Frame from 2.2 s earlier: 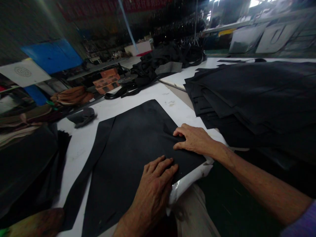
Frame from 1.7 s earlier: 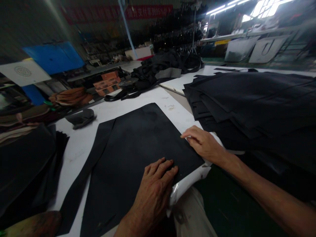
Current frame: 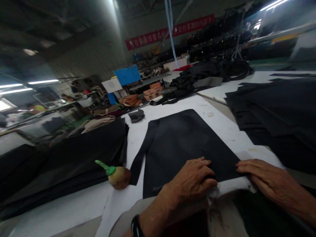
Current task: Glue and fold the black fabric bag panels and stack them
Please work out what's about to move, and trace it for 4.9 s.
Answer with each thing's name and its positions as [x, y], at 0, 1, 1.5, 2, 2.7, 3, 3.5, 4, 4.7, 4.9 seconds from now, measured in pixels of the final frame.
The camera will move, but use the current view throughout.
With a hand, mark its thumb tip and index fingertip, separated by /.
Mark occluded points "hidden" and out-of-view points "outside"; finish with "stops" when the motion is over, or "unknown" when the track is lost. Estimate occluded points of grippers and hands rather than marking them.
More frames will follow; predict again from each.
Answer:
black fabric bag panel: [184, 144] [182, 149] [183, 148] [183, 148] [185, 148] [185, 147] [184, 148] [181, 147] [179, 148] [178, 148]
narrow black fabric strip: [145, 147] [148, 141] [148, 144] [149, 144] [148, 145] [147, 146] [148, 144] [156, 146] [157, 149] [157, 150]
left hand: [216, 184]/[216, 178] [142, 160]/[145, 154] [146, 163]/[143, 160] [145, 166]/[144, 162] [144, 157]/[140, 153] [143, 155]/[139, 151] [143, 149]/[141, 148] [150, 148]/[150, 145] [153, 158]/[149, 149] [153, 160]/[148, 151]
right hand: [248, 174]/[236, 171] [191, 178]/[183, 174] [181, 177]/[175, 176] [180, 176]/[176, 176] [181, 176]/[176, 175] [181, 176]/[176, 174] [181, 174]/[176, 173] [163, 167]/[166, 157] [161, 170]/[162, 157] [160, 169]/[162, 158]

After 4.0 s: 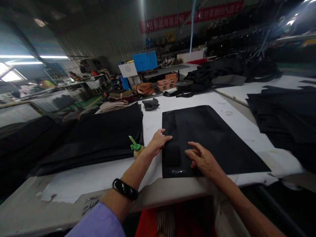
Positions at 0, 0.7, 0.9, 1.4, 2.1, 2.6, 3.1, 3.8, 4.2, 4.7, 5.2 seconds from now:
black fabric bag panel: [203, 138] [201, 139] [200, 139] [199, 139] [198, 139] [198, 139] [199, 139] [200, 139] [199, 138] [197, 140] [198, 141]
narrow black fabric strip: [171, 135] [172, 138] [171, 139] [170, 140] [169, 139] [170, 139] [170, 139] [170, 139] [170, 139] [168, 141] hidden
left hand: [171, 135]/[169, 132] [173, 144]/[167, 136] [173, 146]/[167, 138] [172, 148]/[166, 137] [178, 162]/[178, 151] [178, 165]/[177, 150] [177, 164]/[176, 150] [172, 160]/[174, 150] [169, 179]/[177, 174] [170, 182]/[176, 174] [172, 186]/[175, 176]
right hand: [187, 152]/[187, 145] [182, 155]/[182, 144] [182, 154]/[182, 145] [181, 159]/[179, 158] [180, 160]/[179, 163] [181, 160]/[179, 164] [186, 163]/[184, 163] [183, 169]/[183, 164] [183, 168]/[183, 164] [191, 166]/[183, 163] [201, 171]/[193, 171]

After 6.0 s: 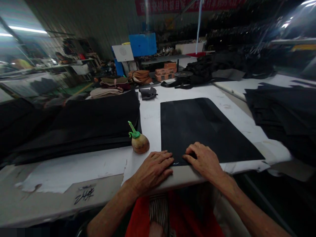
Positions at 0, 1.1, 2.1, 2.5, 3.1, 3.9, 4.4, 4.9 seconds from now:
left hand: [173, 172]/[176, 161] [172, 172]/[175, 159] [173, 172]/[176, 159] [172, 171]/[176, 160] [173, 176]/[176, 161] [64, 210]/[66, 199] [54, 204]/[60, 195] [124, 199]/[127, 188]
right hand: [185, 156]/[188, 156] [182, 152]/[189, 155] [186, 156]/[190, 156] [191, 158]/[190, 158] [192, 157]/[182, 157] [190, 155]/[187, 154] unknown

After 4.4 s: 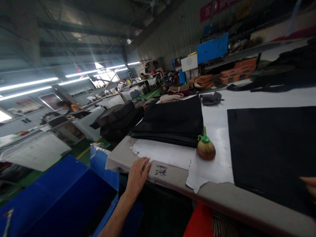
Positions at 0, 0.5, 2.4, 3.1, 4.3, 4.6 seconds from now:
left hand: [149, 164]/[150, 160] [192, 187]/[194, 180] unknown

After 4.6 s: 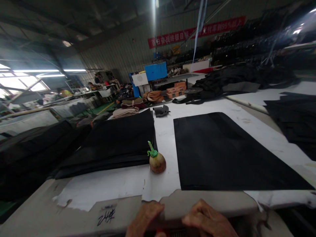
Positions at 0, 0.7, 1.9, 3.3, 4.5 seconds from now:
black fabric bag panel: [222, 148] [222, 148] [214, 146] [217, 148] [213, 148]
small white wad: hidden outside [196, 188] [213, 198] [197, 190]
left hand: [161, 232]/[164, 210] outside [193, 177]/[197, 177] stops

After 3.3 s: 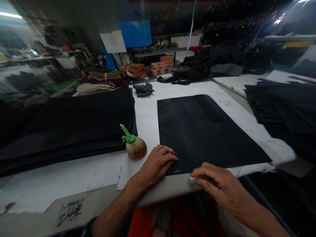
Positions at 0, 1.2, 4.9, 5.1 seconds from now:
black fabric bag panel: [201, 131] [199, 130] [198, 138] [199, 139]
small white wad: [192, 179] [177, 172] hidden hidden
left hand: [174, 161]/[179, 161] [174, 162]/[178, 162] [169, 132]/[164, 132] [174, 136]/[169, 134]
right hand: [198, 178]/[192, 181] [183, 174]/[179, 178] unknown

